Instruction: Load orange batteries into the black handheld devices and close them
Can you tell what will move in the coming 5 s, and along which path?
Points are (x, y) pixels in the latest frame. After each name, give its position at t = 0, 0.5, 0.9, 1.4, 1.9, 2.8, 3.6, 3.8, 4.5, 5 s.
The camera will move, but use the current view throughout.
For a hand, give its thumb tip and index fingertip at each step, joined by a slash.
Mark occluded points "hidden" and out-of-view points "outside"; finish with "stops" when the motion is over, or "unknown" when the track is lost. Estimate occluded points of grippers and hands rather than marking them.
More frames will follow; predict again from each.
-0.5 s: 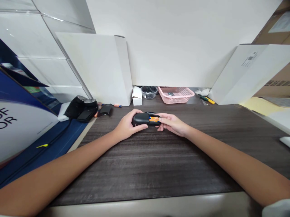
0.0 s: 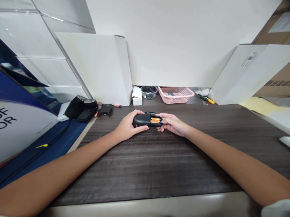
black handheld lint remover: (146, 120) (145, 119) (145, 118) (146, 118) (143, 116) (147, 126) (134, 107) (129, 105) (137, 110) (138, 110)
black battery cover: (150, 113) (150, 113) (150, 113) (150, 113) (150, 113) (150, 113) (150, 113) (149, 114) (149, 125) (162, 113)
orange battery: (156, 122) (154, 120) (155, 120) (156, 119) (156, 116) hidden (157, 125) (162, 130) stops
orange battery: (155, 119) (154, 118) (154, 118) (154, 117) (151, 113) hidden (152, 120) (158, 124) stops
left hand: (148, 128)/(144, 116) (147, 125)/(143, 115) (147, 126)/(143, 115) (148, 125)/(143, 114) (148, 124)/(142, 111) (145, 130)/(152, 122) (138, 110)/(131, 106) (130, 104)/(129, 106) (140, 112)/(136, 108) (143, 115)/(136, 107)
right hand: (160, 122)/(153, 117) (159, 120)/(152, 115) (160, 119)/(153, 116) (159, 114)/(155, 114) (157, 119)/(159, 118) (157, 124)/(155, 117) (155, 127)/(150, 121) (152, 129)/(148, 118) (155, 128)/(152, 129) (161, 118)/(166, 118)

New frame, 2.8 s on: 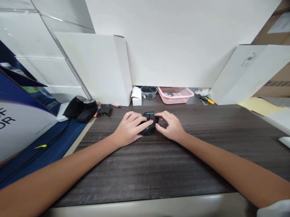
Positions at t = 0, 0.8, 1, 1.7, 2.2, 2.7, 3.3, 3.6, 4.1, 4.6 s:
black handheld lint remover: (147, 127) (133, 107) (129, 105) (137, 110) (138, 110) (143, 115) (144, 116) (144, 117) (147, 121) (151, 116)
black battery cover: (149, 115) (149, 115) (148, 114) (149, 125) (161, 113) (161, 113) (155, 116) (155, 117) (157, 123) (161, 118)
orange battery: hidden (156, 125) (162, 130) stops
orange battery: hidden (151, 121) (158, 124) stops
left hand: (144, 130)/(152, 123) (137, 110)/(131, 106) (130, 104)/(129, 106) (139, 112)/(135, 108) (142, 115)/(136, 107) (146, 123)/(141, 109) (145, 122)/(140, 110) (146, 123)/(141, 111) (148, 123)/(146, 118) (145, 120)/(148, 114)
right hand: (157, 124)/(155, 117) (154, 127)/(150, 121) (152, 129)/(148, 119) (154, 128)/(151, 129) (160, 118)/(165, 118) (159, 117)/(158, 108) (157, 120)/(153, 112) (157, 122)/(153, 115) (153, 130)/(152, 117) (157, 121)/(156, 114)

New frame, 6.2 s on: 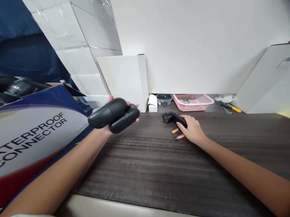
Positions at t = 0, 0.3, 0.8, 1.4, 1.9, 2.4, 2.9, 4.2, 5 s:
black handheld lint remover: (108, 113) (123, 130) (148, 146) (153, 141) (152, 141) (153, 151) (160, 142) (174, 142) (172, 142)
black handheld lint remover: (125, 119) (140, 140) (142, 147) (144, 156) (144, 156) (147, 130) (144, 149) (137, 145) (142, 142)
left hand: (117, 99)/(132, 107) (134, 115)/(143, 123) (137, 130)/(146, 123) (149, 135)/(145, 125) (149, 135)/(145, 125) (162, 170)/(150, 136) (149, 137)/(148, 126) (136, 127)/(154, 142) (142, 124)/(160, 132)
right hand: (178, 122)/(178, 118) (173, 128)/(173, 127) (155, 164)/(151, 138) (154, 175)/(154, 154) (154, 177)/(153, 154) (154, 179)/(152, 156) (159, 159)/(159, 155) (175, 152)/(166, 150) (166, 146)/(164, 149)

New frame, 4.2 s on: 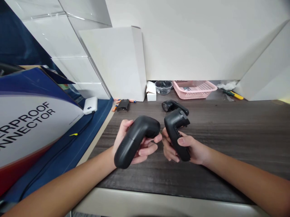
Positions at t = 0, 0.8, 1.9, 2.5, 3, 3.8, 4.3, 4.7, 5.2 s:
black handheld lint remover: (176, 131) (173, 131) (175, 129) (174, 132) (174, 132) (171, 132) (164, 131) (164, 131) (161, 134)
black handheld lint remover: (135, 136) (140, 133) (145, 131) (145, 132) (145, 133) (136, 126) (138, 120) (142, 116) (140, 114)
left hand: (133, 117)/(154, 132) (140, 113)/(160, 121) (146, 116)/(154, 130) (144, 116)/(149, 137) (143, 116)/(149, 138) (130, 113)/(152, 116) (134, 115)/(139, 120) (136, 112)/(145, 109) (133, 109)/(142, 106)
right hand: (178, 142)/(166, 140) (168, 136)/(164, 139) (177, 119)/(165, 132) (175, 124)/(164, 135) (174, 125)/(163, 133) (170, 131)/(167, 123) (168, 133)/(167, 121) (167, 135)/(164, 128) (165, 143)/(162, 129)

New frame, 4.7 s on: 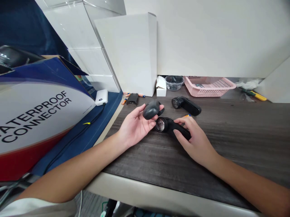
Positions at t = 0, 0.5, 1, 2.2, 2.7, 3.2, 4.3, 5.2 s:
black handheld lint remover: (186, 105) (186, 105) (186, 105) (198, 92) (203, 131) (202, 143) (202, 150) (202, 149)
black handheld lint remover: (152, 110) (150, 107) (150, 103) (164, 93) (170, 135) (171, 142) (172, 146) (172, 145)
left hand: (147, 106)/(156, 103) (144, 102)/(153, 99) (147, 103)/(149, 97) (170, 98)/(171, 90) (170, 138)/(182, 121) (173, 147)/(182, 132) (171, 150)/(185, 137) (173, 151)/(183, 136)
right hand: (177, 131)/(174, 124) (173, 139)/(171, 125) (171, 135)/(169, 126) (198, 91)/(199, 83) (199, 140)/(203, 120) (196, 152)/(195, 133) (195, 159)/(194, 140) (195, 159)/(192, 139)

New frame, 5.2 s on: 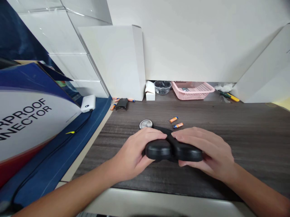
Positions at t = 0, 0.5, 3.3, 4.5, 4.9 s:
black handheld lint remover: (184, 150) (184, 150) (209, 107) (210, 110) (208, 110)
right hand: (178, 161)/(174, 141) (178, 161)/(175, 141) (210, 101)/(208, 103) stops

